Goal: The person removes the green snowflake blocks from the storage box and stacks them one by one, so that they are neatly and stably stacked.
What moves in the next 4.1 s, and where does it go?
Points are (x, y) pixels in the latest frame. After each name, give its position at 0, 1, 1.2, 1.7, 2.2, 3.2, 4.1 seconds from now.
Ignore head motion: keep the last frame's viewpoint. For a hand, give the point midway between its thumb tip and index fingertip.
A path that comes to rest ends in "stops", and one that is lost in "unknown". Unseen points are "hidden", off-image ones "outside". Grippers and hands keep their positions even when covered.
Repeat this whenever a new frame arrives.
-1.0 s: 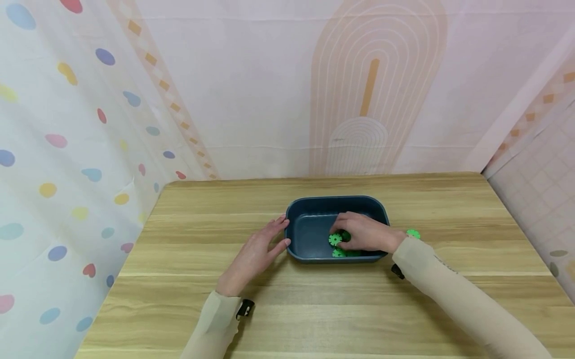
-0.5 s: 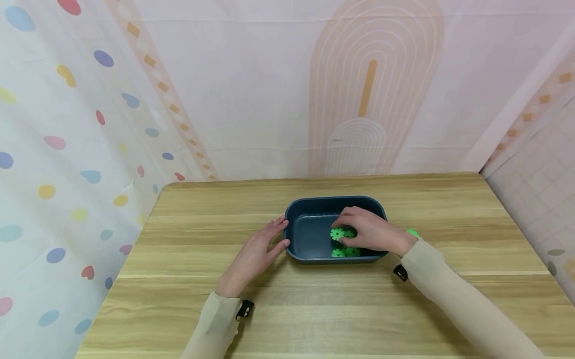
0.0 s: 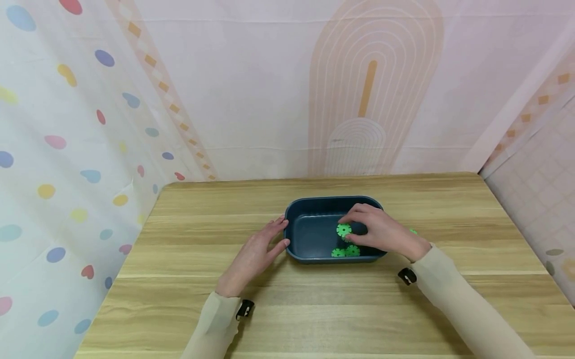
green snowflake block: (343, 230) (365, 226) (372, 226) (389, 225) (402, 225) (413, 230) (412, 234)
right hand: (329, 231) (352, 228) (356, 227) (374, 226) (386, 225) (398, 230) (397, 234)

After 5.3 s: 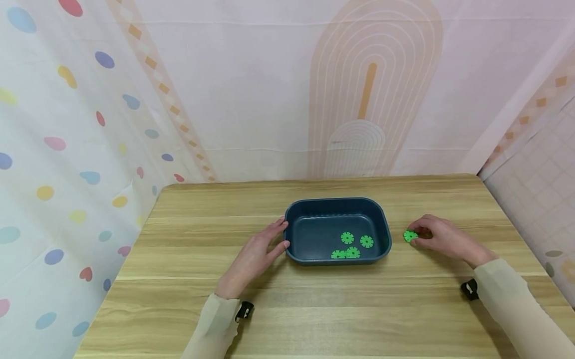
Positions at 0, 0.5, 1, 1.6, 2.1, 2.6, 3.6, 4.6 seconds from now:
right hand: (394, 237) (394, 236) (397, 231) (393, 225) (375, 226) (358, 232) (325, 237) (316, 244)

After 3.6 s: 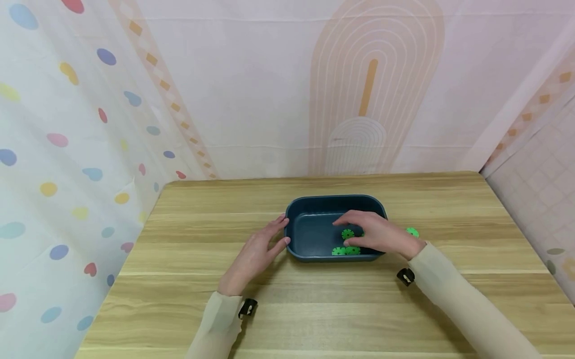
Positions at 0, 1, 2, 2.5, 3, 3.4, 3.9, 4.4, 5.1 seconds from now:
green snowflake block: (344, 251) (344, 251) (337, 243) (337, 243) (336, 243) (334, 241) (334, 237) (340, 234) (356, 229)
right hand: (325, 234) (317, 241) (320, 242) (322, 244) (320, 244) (318, 243) (319, 239) (324, 236) (340, 231)

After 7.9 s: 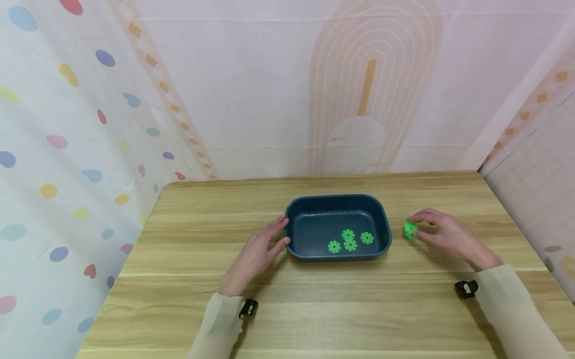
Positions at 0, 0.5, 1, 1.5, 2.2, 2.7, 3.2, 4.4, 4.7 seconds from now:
right hand: (395, 227) (396, 229) (395, 230) (393, 230) (393, 232) (394, 231) (389, 225) (342, 234) (331, 236)

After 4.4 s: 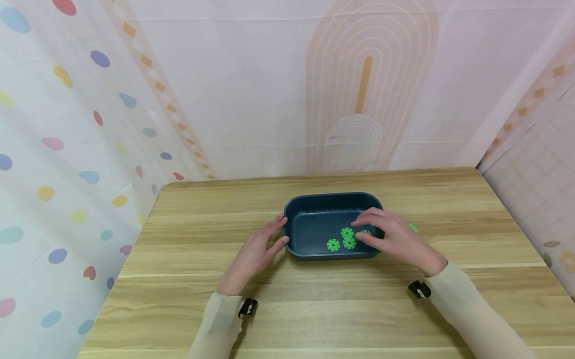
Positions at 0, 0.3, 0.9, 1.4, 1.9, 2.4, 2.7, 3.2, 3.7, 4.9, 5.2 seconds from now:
green snowflake block: (333, 245) (333, 245) (333, 245) (333, 245) (333, 245) (333, 246) (334, 247) (334, 244) (333, 238) (332, 230) (337, 229)
right hand: (341, 232) (330, 234) (323, 239) (319, 241) (319, 245) (320, 246) (320, 247) (319, 245) (318, 239) (319, 231) (323, 230)

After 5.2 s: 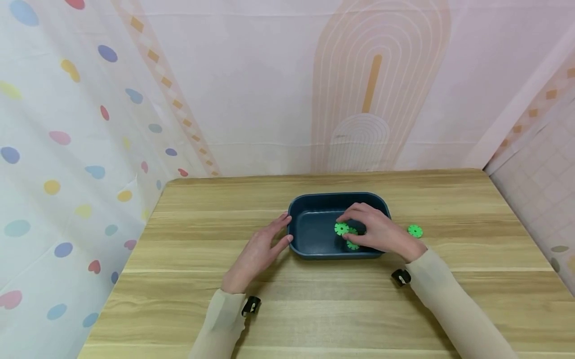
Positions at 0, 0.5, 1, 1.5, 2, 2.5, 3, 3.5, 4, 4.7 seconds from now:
green snowflake block: (341, 228) (348, 228) (358, 226) (370, 224) (381, 223) (390, 225) (401, 224) (409, 225) (415, 226) (415, 228)
right hand: (327, 230) (334, 229) (344, 228) (355, 226) (366, 223) (375, 226) (385, 226) (393, 227) (399, 227) (400, 228)

